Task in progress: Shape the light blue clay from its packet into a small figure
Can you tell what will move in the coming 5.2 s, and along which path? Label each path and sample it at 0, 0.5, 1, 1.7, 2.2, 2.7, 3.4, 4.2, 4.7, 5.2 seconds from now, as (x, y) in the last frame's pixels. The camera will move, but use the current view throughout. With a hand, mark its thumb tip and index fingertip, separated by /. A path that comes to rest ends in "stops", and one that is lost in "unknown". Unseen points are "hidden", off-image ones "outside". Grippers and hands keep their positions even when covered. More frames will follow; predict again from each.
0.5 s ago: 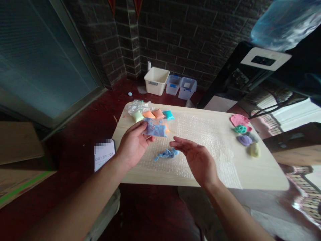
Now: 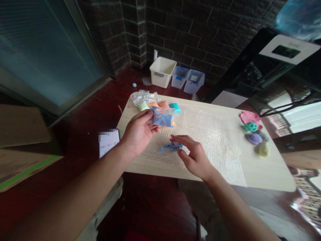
clear packet of light blue clay: (162, 117) (162, 116) (160, 115) (175, 131) (186, 136) (180, 144) (178, 145) (178, 144) (182, 141) (179, 142)
left hand: (155, 111)/(155, 111) (154, 111)/(156, 110) (152, 110)/(153, 108) (171, 123)/(170, 125) (179, 135)/(183, 135) (180, 133)/(182, 141) (177, 131)/(172, 143) (173, 131)/(171, 138) (174, 131)/(173, 138) (174, 130)/(171, 136)
right hand: (180, 150)/(170, 138) (173, 148)/(169, 140) (172, 147)/(177, 149) (186, 143)/(187, 138) (191, 142)/(192, 139) (183, 151)/(177, 146) (178, 157)/(177, 152) (175, 158)/(175, 154) (179, 159)/(179, 143) (181, 159)/(185, 146)

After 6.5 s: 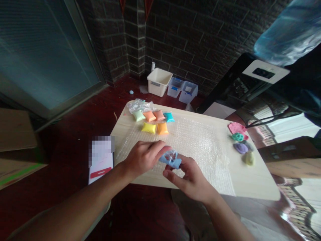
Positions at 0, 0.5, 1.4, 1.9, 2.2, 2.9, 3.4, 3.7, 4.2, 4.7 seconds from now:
clear packet of light blue clay: (171, 159) (178, 156) (175, 158) (175, 154) (174, 154) (173, 153) stops
left hand: (169, 148)/(164, 152) (167, 150)/(167, 158) (175, 149)/(179, 162) (179, 151)/(183, 158) (178, 149)/(179, 158) (177, 147)/(180, 156) (173, 145)/(174, 155) (177, 150)/(175, 159) (173, 145)/(175, 151) (175, 147)/(176, 158)
right hand: (165, 171)/(167, 172) (180, 162)/(177, 155) (189, 172)/(182, 158) (180, 167)/(178, 152) (179, 167)/(177, 153) (177, 166)/(176, 152) (179, 166)/(176, 146) (178, 166)/(175, 153) (180, 165)/(176, 146) (180, 169)/(174, 151)

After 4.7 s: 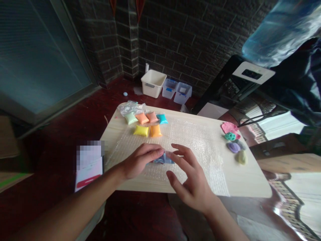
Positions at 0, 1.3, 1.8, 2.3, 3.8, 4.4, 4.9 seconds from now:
clear packet of light blue clay: (162, 158) (154, 162) (151, 158) (146, 154) (157, 154) (161, 155) (160, 156)
left hand: (166, 150)/(168, 161) (161, 146)/(151, 157) (157, 140)/(145, 153) (148, 132)/(144, 142) (164, 158)/(169, 155) (163, 158)/(168, 151) (162, 160)/(166, 153)
right hand: (172, 173)/(166, 154) (147, 179)/(142, 164) (143, 172)/(140, 155) (149, 167)/(147, 154) (170, 149)/(164, 151) (169, 152)/(169, 154) (167, 154)/(167, 153)

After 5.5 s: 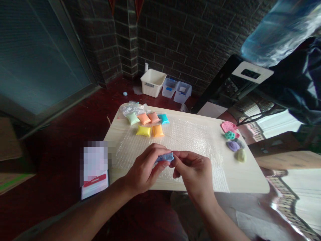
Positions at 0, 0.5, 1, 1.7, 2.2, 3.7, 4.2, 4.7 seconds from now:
clear packet of light blue clay: (165, 157) (165, 159) (166, 160) (160, 168) (159, 166) (157, 163) (159, 163) (158, 160)
left hand: (167, 162)/(172, 153) (167, 165)/(172, 154) (167, 167)/(172, 155) (165, 162)/(173, 155) (165, 156)/(167, 152) (165, 151)/(166, 151) (166, 153)/(166, 153) (164, 148)/(164, 151)
right hand: (170, 155)/(169, 156) (170, 156)/(170, 159) (170, 158)/(169, 162) (168, 166)/(166, 165) (168, 169)/(161, 171) (166, 162)/(161, 160) (167, 163)/(166, 169) (166, 166)/(162, 158)

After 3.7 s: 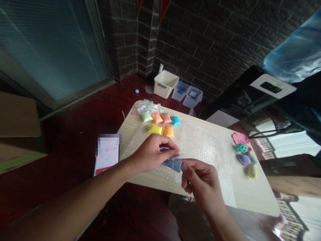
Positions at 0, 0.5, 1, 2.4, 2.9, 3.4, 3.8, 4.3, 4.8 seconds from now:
clear packet of light blue clay: (172, 163) (173, 163) (172, 160) (169, 154) (172, 158) (175, 157) (179, 157) (184, 159) (184, 158)
left hand: (180, 153)/(180, 153) (181, 155)/(181, 154) (180, 149)/(179, 152) (178, 144)/(174, 147) (177, 147)/(174, 151) (179, 152)/(180, 150) (184, 160)/(187, 154) (184, 159)/(188, 158) (184, 158)/(190, 155)
right hand: (182, 164)/(176, 161) (182, 165)/(180, 170) (181, 167)/(176, 158) (178, 157)/(174, 159) (176, 162)/(174, 154) (179, 159)/(179, 156) (192, 153)/(189, 162) (191, 159)/(190, 160) (189, 159)/(183, 159)

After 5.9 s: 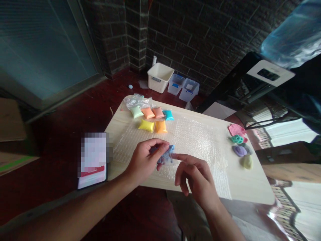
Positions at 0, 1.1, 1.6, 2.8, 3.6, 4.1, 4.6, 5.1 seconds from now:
clear packet of light blue clay: (166, 154) (177, 158) (208, 201) hidden hidden hidden hidden hidden
left hand: (170, 145)/(170, 149) (176, 147)/(172, 157) (202, 183)/(196, 202) unknown
right hand: (181, 161)/(169, 157) (181, 171)/(178, 159) (201, 215)/(195, 215) unknown

